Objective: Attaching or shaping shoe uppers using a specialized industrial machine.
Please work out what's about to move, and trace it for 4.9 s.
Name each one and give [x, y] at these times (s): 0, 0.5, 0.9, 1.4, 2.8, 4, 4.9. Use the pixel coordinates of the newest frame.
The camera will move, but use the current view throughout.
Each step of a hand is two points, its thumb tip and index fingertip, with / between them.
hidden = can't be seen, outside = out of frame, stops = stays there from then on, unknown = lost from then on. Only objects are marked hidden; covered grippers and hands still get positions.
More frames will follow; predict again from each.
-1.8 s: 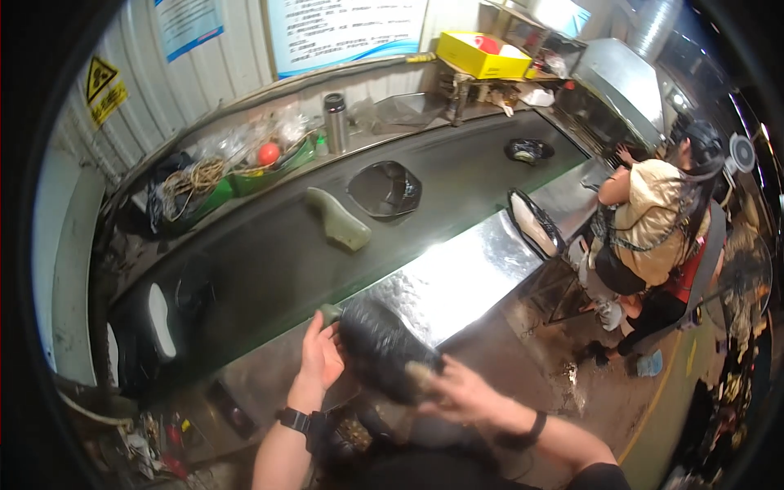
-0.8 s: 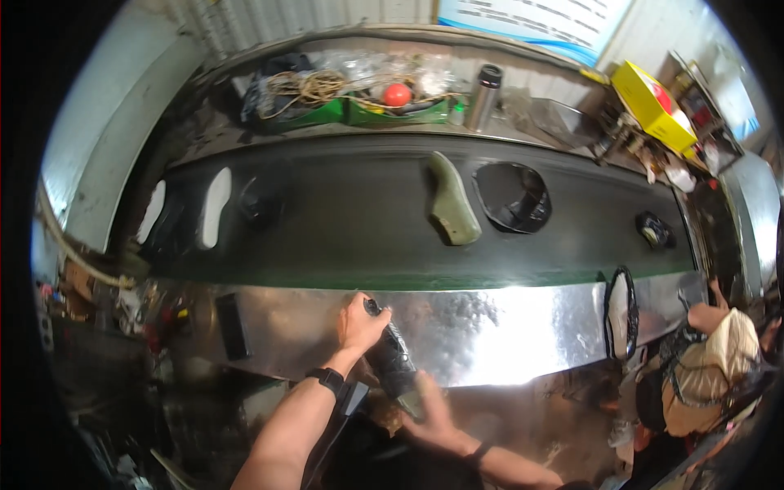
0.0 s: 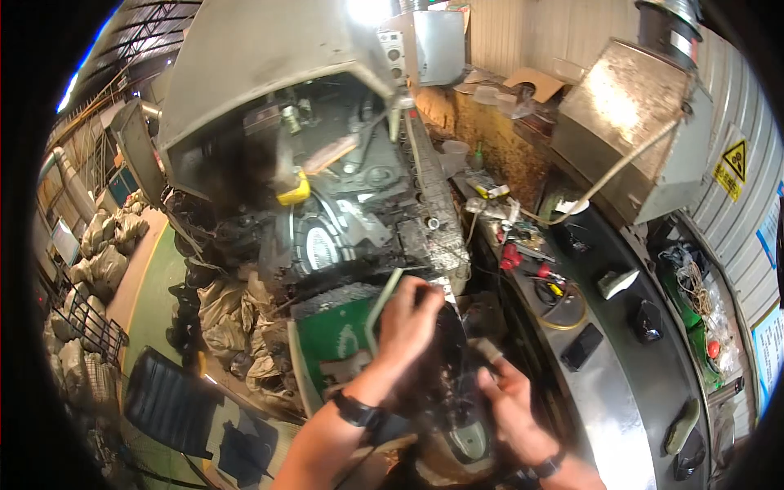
black shoe on a green last: [451, 380] [330, 279] [339, 275] [346, 280] [325, 283] [317, 308] [337, 286]
left hand: [437, 290]/[429, 292] [303, 289]/[318, 289] [312, 282]/[323, 283] [319, 292]/[333, 291] [302, 294]/[325, 291] [292, 321]/[316, 312] [313, 297]/[332, 297]
right hand: [479, 370]/[482, 347] [347, 283]/[358, 275] [359, 271]/[365, 273] [367, 280]/[371, 277] [349, 283]/[369, 286] [401, 239]/[401, 247] [362, 279]/[373, 277]

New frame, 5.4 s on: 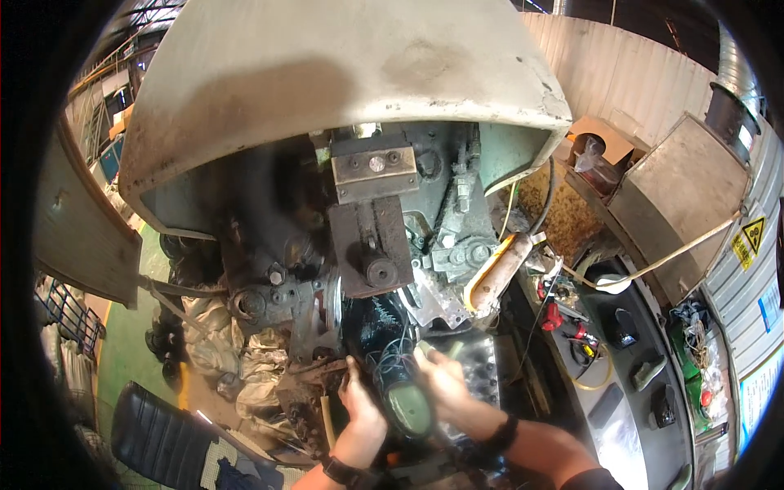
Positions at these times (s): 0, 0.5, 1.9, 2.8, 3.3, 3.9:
black shoe on a green last: [388, 358] [388, 354] [394, 373] hidden hidden hidden
black shoe on a green last: hidden hidden outside [611, 478] hidden hidden
left hand: [349, 358]/[364, 355] [355, 361]/[372, 366] outside/[327, 468] [616, 439]/[610, 438] outside/[617, 485] outside
right hand: [416, 349]/[414, 345] [418, 353]/[421, 342] [447, 434]/[460, 386] outside/[645, 487] unknown

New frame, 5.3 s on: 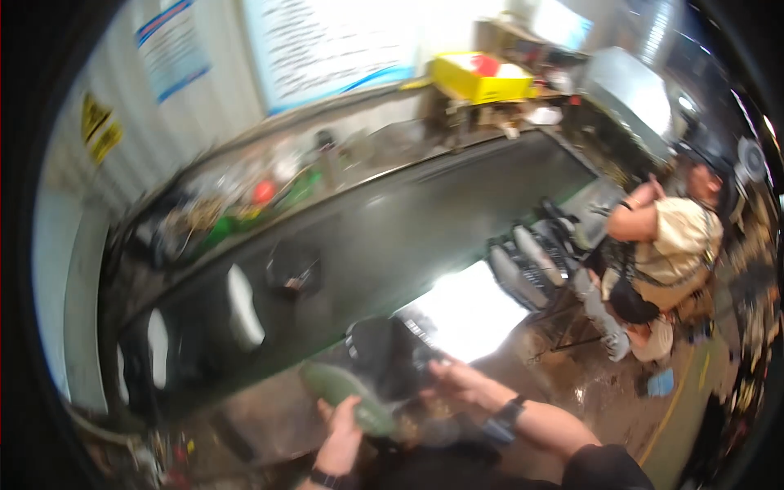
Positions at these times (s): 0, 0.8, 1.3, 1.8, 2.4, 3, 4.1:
black leather shoe upper: [390, 355] [352, 394] [364, 400] [319, 458] hidden hidden hidden
green shoe last: [347, 397] [381, 410] [391, 416] [365, 458] hidden hidden outside
left hand: [355, 398]/[331, 387] [306, 360]/[307, 366] [334, 373]/[319, 379] [256, 455]/[253, 459] unknown
right hand: [429, 363]/[429, 350] [382, 437]/[382, 407] [402, 432]/[392, 404] [317, 462]/[313, 435] unknown

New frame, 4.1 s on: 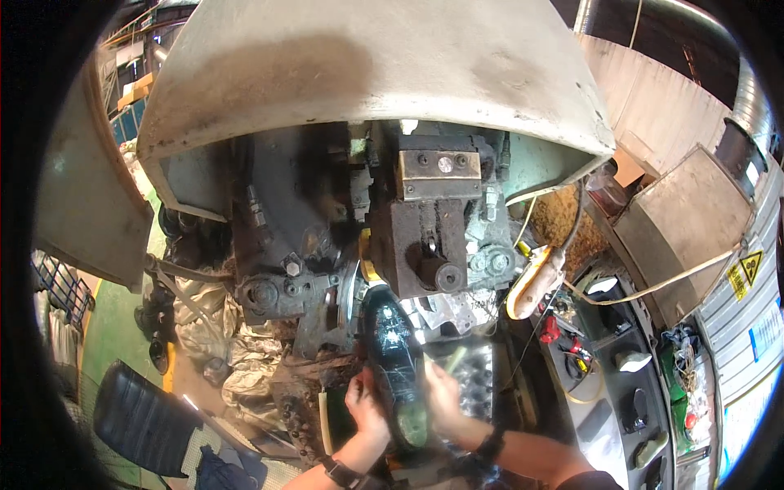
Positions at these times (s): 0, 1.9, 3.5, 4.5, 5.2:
black leather shoe upper: [392, 349] [419, 339] hidden hidden hidden
green shoe last: [409, 410] [427, 377] hidden hidden hidden
black leather shoe upper: [653, 475] [653, 475] [653, 475] outside outside
green shoe last: [650, 450] [650, 450] [650, 450] [664, 463] outside
left hand: [359, 371]/[375, 371] [427, 469]/[435, 453] [603, 482]/[597, 476] [637, 476]/[641, 456] outside
right hand: [426, 363]/[416, 358] [494, 380]/[497, 366] outside outside outside

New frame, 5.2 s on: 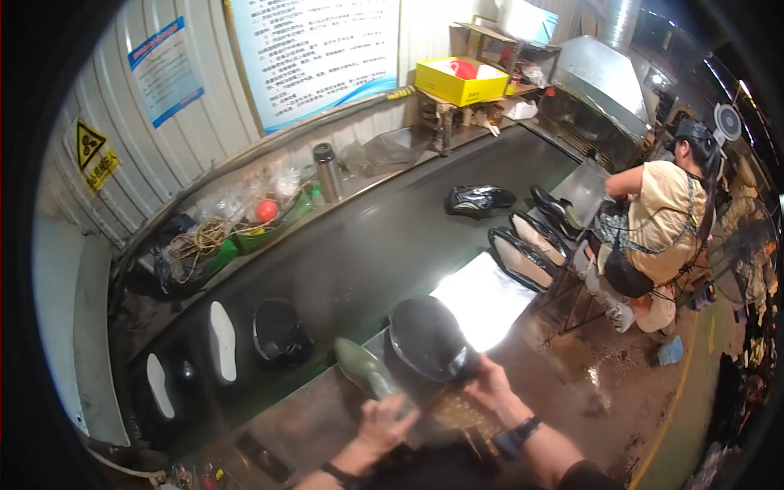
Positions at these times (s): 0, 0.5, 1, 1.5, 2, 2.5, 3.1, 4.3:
black leather shoe upper: [429, 339] [382, 393] [395, 396] [393, 399] outside hidden hidden hidden
green shoe last: [370, 374] [340, 358] [379, 389] [417, 415] outside hidden hidden hidden
left hand: [404, 422]/[415, 413] [353, 358]/[359, 362] [356, 367]/[347, 366] [365, 372]/[352, 377] outside unknown
right hand: [481, 351]/[465, 353] [433, 442]/[422, 431] [438, 441]/[433, 400] [442, 439]/[431, 397] [343, 488]/[314, 468] unknown

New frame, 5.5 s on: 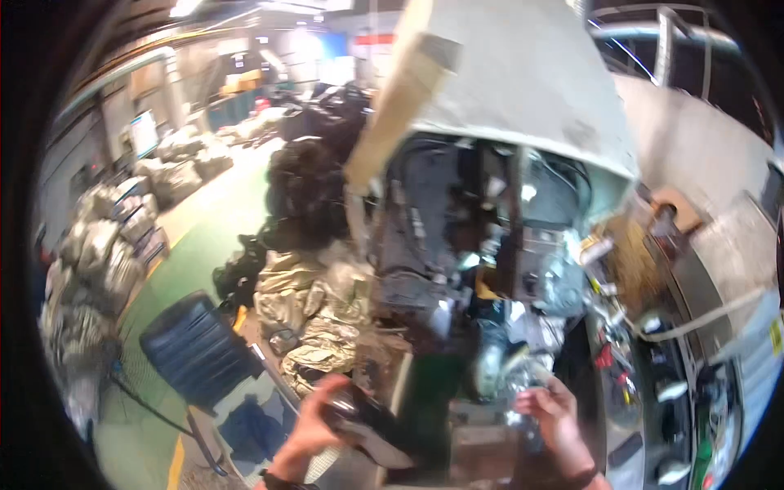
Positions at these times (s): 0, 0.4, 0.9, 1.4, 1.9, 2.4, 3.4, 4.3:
black leather shoe upper: [365, 429] [470, 397] outside hidden hidden hidden hidden hidden
green shoe last: [371, 439] [492, 409] outside hidden hidden hidden hidden hidden
green shoe last: [673, 472] [673, 472] [673, 472] [673, 472] [673, 472] [677, 469] outside hidden
left hand: [360, 440]/[351, 379] [448, 392]/[456, 360] [591, 487]/[590, 478] [593, 462]/[603, 450] [613, 450]/[622, 426] outside/[658, 473] outside outside
right hand: [542, 391]/[536, 377] [574, 451]/[587, 408] unknown

